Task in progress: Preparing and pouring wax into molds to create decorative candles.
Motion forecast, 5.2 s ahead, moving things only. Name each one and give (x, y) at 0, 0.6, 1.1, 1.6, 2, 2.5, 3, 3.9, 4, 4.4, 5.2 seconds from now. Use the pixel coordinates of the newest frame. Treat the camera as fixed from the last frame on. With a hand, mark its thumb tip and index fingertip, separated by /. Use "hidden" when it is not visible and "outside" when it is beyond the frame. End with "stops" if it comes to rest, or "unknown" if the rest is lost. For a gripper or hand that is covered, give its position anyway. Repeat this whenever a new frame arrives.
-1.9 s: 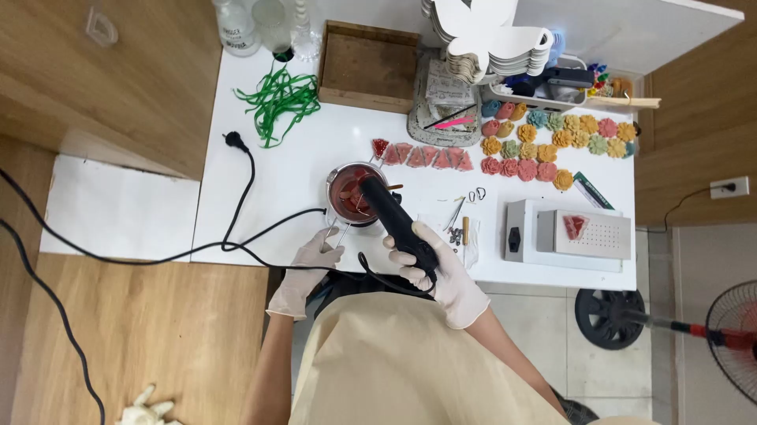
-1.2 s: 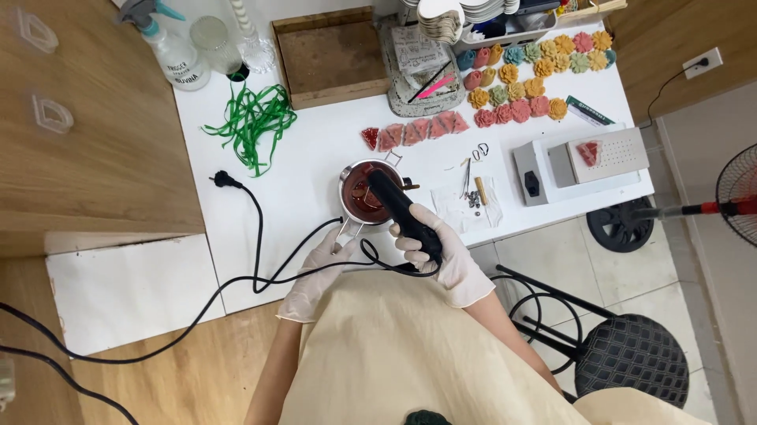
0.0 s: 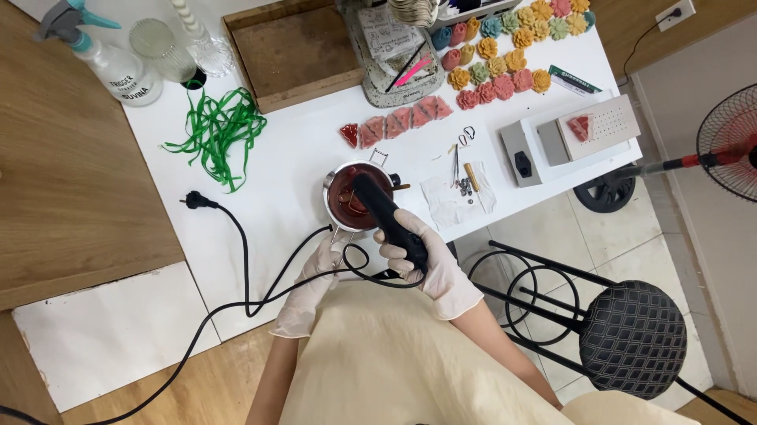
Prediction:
black heat gun: (390, 220) (390, 220) (382, 226) (392, 222) (394, 223) (382, 227) (390, 224) (390, 225) (389, 226) (380, 232) (384, 236)
right hand: (402, 211)/(385, 228) (401, 212)/(383, 240) (393, 217)/(378, 239) (404, 215)/(387, 230) (408, 216)/(388, 231) (395, 221)/(379, 239) (402, 217)/(386, 232) (403, 218)/(387, 238) (401, 220)/(384, 245) (395, 224)/(377, 239) (398, 230)/(380, 239)

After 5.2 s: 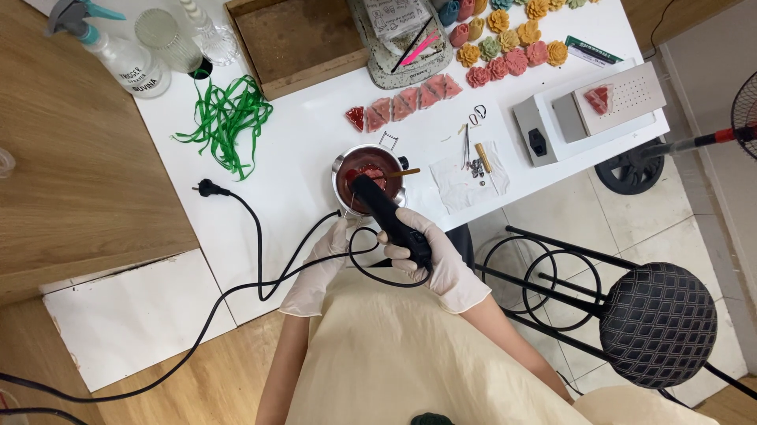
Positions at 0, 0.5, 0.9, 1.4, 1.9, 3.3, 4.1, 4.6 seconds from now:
black heat gun: (392, 218) (393, 220) (391, 215) (404, 206) (406, 206) (408, 206) (388, 217) (402, 204)
right hand: (405, 212)/(387, 222) (406, 213)/(389, 224) (403, 207)/(385, 223) (417, 198)/(399, 210) (421, 199)/(401, 209) (427, 199)/(405, 218) (401, 209)/(384, 235) (417, 197)/(397, 208)

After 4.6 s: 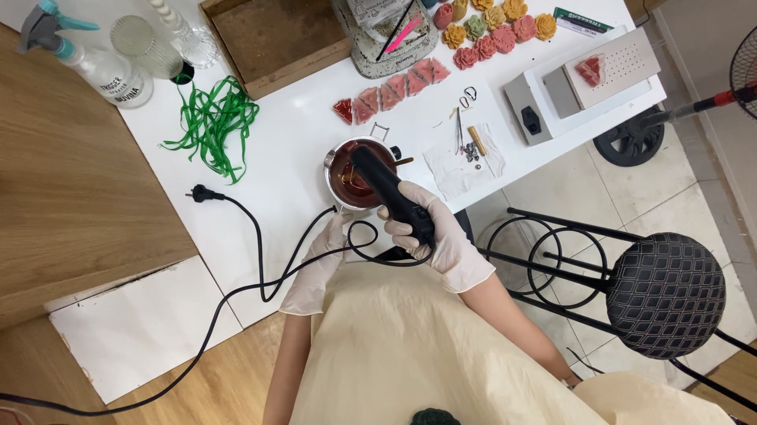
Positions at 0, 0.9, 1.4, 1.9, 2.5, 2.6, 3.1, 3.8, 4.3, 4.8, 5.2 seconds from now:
black heat gun: (393, 194) (380, 214) (402, 198) (384, 203) (369, 206) (372, 204) (370, 206) (374, 197) (370, 200) (372, 201) (376, 196)
left hand: (339, 216)/(355, 219) (304, 216)/(295, 207) (272, 200)/(273, 206) (250, 190)/(259, 185) (251, 188)/(262, 181) stops
right hand: (407, 185)/(387, 198) (397, 204)/(373, 215) (423, 189)/(392, 199) (403, 193)/(378, 204) (389, 197)/(370, 215) (388, 196)/(370, 211) (386, 197)/(370, 226) (390, 193)/(373, 201) (387, 192)/(370, 219) (389, 192)/(370, 204) (391, 185)/(371, 198)

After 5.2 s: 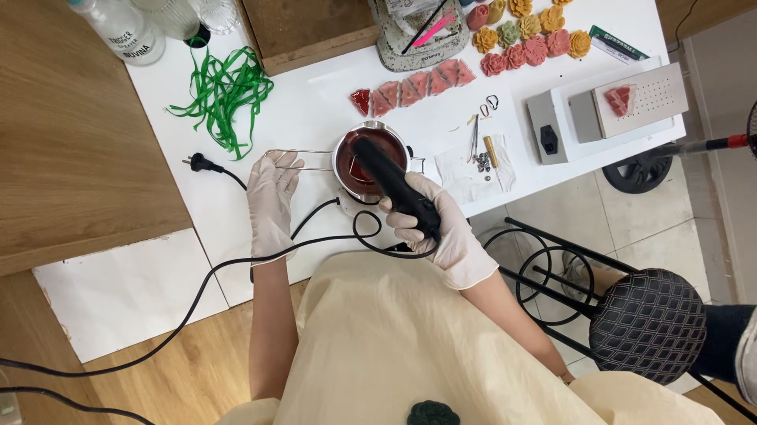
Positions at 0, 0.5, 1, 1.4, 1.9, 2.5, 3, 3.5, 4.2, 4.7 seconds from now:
black heat gun: (395, 185) (396, 184) (401, 184) (406, 183) (397, 187) (402, 201) (399, 203) (408, 211) (408, 214) (404, 201)
left hand: (266, 160)/(278, 153) (266, 158)/(279, 152) (270, 156)/(278, 151) (275, 160)/(276, 147) (277, 156)/(273, 142) (281, 149)/(274, 133) (282, 137)/(278, 122) stops
right hand: (412, 177)/(390, 187) (414, 177)/(392, 184) (417, 175)/(395, 188) (423, 175)/(398, 187) (415, 179)/(392, 190) (417, 192)/(395, 200) (415, 195)/(393, 202) (426, 202)/(401, 212) (425, 207)/(404, 218) (420, 193)/(395, 201)

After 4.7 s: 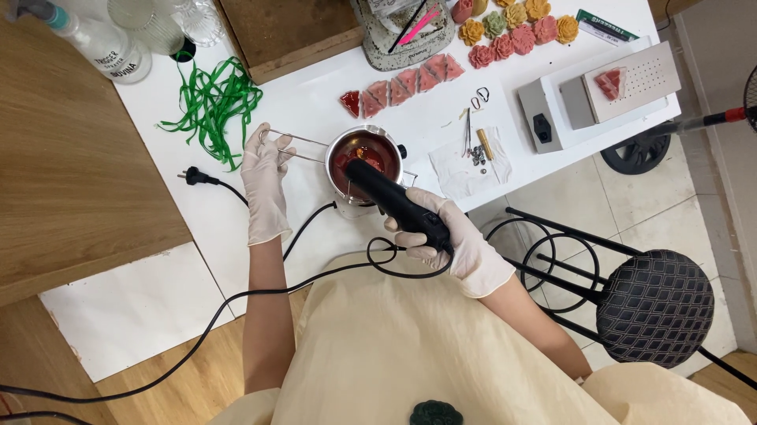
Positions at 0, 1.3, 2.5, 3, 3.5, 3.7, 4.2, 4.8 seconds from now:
black heat gun: (397, 203) (408, 190) (430, 173) (423, 181) (413, 184) stops
steel melting pot with wire handle: (363, 164) (365, 163) (377, 160) (374, 176) (367, 176) (365, 176) (368, 186) (371, 180)
left hand: (271, 140)/(267, 126) (278, 180)/(281, 160) (413, 223)/(417, 222) (412, 229)/(411, 228) (408, 225)/(409, 220) (410, 226)/(408, 221) (417, 224)/(417, 222) (416, 259)/(407, 255)
right hand: (413, 194)/(388, 204) (423, 181)/(404, 192) (442, 158)/(428, 193) (429, 166)/(425, 201) (417, 168)/(415, 201) (420, 166)/(415, 204) (418, 167)/(407, 191) (424, 166)/(409, 181)

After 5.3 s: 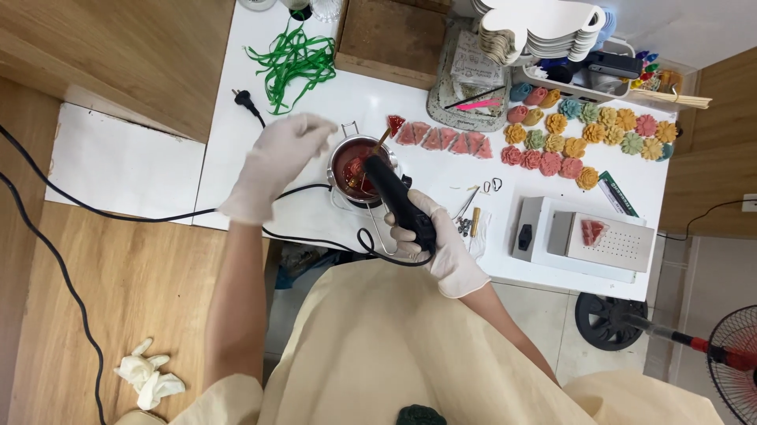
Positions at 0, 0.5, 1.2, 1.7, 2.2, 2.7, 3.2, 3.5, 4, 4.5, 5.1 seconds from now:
black heat gun: (400, 202) (414, 213) (399, 187) (380, 193) (413, 191) (412, 189) (414, 187) (406, 190) (427, 204) (425, 200) (417, 196)
steel melting pot with wire handle: (361, 170) (361, 170) (361, 170) (361, 170) (372, 172) (376, 169) (377, 167) (382, 169) (385, 172) (382, 169) (378, 173)
thin brown stirring stick: (380, 144) (370, 154) (335, 178) (341, 182) stops
left hand: (328, 130)/(332, 133) (387, 130)/(384, 128) (321, 172)/(309, 182) (312, 257)/(311, 277) (405, 251)/(404, 247) (407, 235)/(408, 236) (416, 233)/(413, 233) (417, 229)/(420, 225) (422, 211)/(435, 210) (417, 211)/(415, 217) (409, 210)/(405, 212)
right hand: (414, 192)/(395, 218) (428, 202)/(406, 229) (412, 175)/(393, 193) (394, 181)/(378, 203) (429, 181)/(411, 188) (429, 180)/(410, 188) (430, 178)/(411, 185) (423, 180)/(404, 189) (442, 196)/(417, 220) (441, 193)/(416, 208) (433, 190)/(410, 199)

